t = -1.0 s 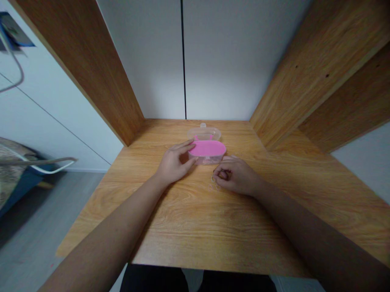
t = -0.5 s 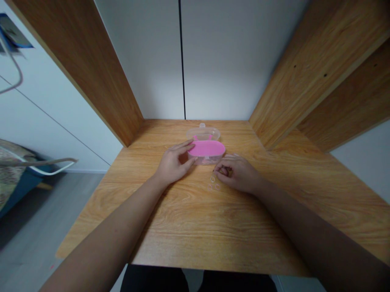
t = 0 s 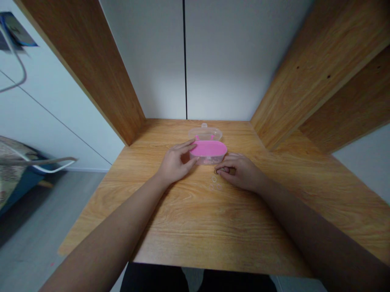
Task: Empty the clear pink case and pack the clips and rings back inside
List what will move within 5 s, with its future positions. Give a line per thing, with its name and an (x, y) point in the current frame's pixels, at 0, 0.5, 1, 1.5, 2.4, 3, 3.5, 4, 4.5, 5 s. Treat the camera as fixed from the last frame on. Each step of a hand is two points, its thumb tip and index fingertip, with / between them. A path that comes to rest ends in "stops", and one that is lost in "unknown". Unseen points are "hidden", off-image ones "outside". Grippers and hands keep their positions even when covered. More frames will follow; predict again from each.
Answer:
black heart-shaped ring: (216, 172) (216, 169) (225, 154) (227, 150) (221, 157) (225, 153) (223, 152) stops
right hand: (219, 172)/(217, 172) (219, 169)/(215, 170) (226, 157)/(225, 158) (228, 153)/(227, 154) (226, 160)/(224, 159) (229, 154)/(226, 157) (228, 154)/(225, 155) (229, 155)/(221, 151) (228, 158)/(221, 155) (228, 158)/(222, 156)

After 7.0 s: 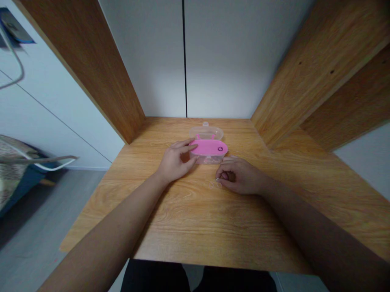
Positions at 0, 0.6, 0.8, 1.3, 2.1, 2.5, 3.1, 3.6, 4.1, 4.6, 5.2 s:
thin silver ring: (217, 179) (218, 177) (217, 173) hidden hidden hidden hidden (218, 178) (216, 177) (215, 174) (214, 168)
right hand: (222, 180)/(221, 181) (222, 179)/(221, 179) (220, 175)/(219, 176) (222, 176)/(218, 179) (222, 174)/(217, 176) (221, 174)/(215, 175) (221, 177)/(216, 178) (222, 178)/(221, 178) (220, 177)/(223, 179) (219, 175)/(218, 178) (221, 170)/(214, 173)

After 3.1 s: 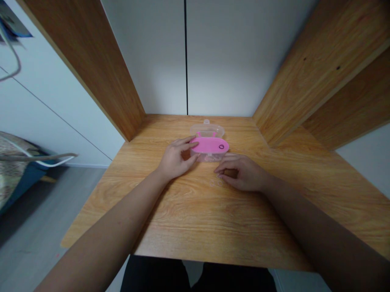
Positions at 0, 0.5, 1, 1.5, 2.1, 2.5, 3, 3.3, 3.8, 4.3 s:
thin silver ring: hidden (219, 176) (217, 175) (215, 172) (215, 166) (220, 155) (218, 153) (218, 154) (213, 150) (213, 150)
left hand: (197, 155)/(200, 144) (197, 155)/(199, 143) (197, 155)/(200, 143) (197, 155)/(200, 144) (197, 155)/(200, 144) (202, 159)/(204, 147) (203, 160)/(204, 148) (203, 160)/(204, 148) (197, 155)/(198, 142) (196, 155)/(198, 143)
right hand: (222, 175)/(217, 176) (223, 176)/(222, 176) (221, 175)/(224, 177) (220, 173)/(218, 176) (222, 168)/(215, 171) (225, 157)/(220, 158) (224, 156)/(218, 154) (227, 157)/(219, 155) (225, 165)/(223, 161) (226, 168)/(224, 168)

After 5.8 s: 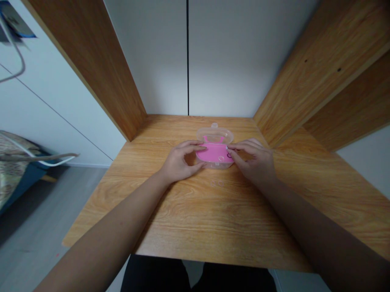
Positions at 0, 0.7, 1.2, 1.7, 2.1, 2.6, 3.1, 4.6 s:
clear pink oval case: (216, 152) (210, 149) (208, 148) (209, 148) (209, 148) (209, 148) (209, 148) (212, 150)
pale blue ring: (227, 148) (217, 144) stops
thin silver ring: (221, 183) (221, 183) (221, 182) (221, 180) (220, 181) (219, 180) (216, 180) (221, 156)
right hand: (231, 150)/(227, 149) (228, 164)/(221, 159) (223, 182)/(223, 183) (223, 179)/(222, 181) (223, 180)/(222, 182) (221, 179)/(219, 179) (219, 179)/(220, 180) (224, 156)/(223, 156)

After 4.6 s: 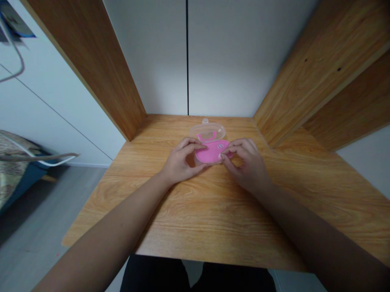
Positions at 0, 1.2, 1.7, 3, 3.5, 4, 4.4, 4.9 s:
thin silver ring: (221, 156) (219, 155) (214, 158) (207, 156) (207, 156) (207, 156) (207, 156) hidden
left hand: (209, 166)/(208, 149) (210, 169)/(211, 156) (210, 169)/(211, 156) (204, 163)/(202, 133) (205, 162)/(191, 126) (205, 162)/(193, 127) (206, 163)/(190, 125) (205, 162)/(197, 128)
right hand: (223, 156)/(223, 156) (226, 158)/(221, 156) (223, 163)/(217, 159) (215, 163)/(231, 128) (216, 163)/(230, 129) (216, 164)/(237, 127) (217, 164)/(242, 125) (217, 163)/(230, 141)

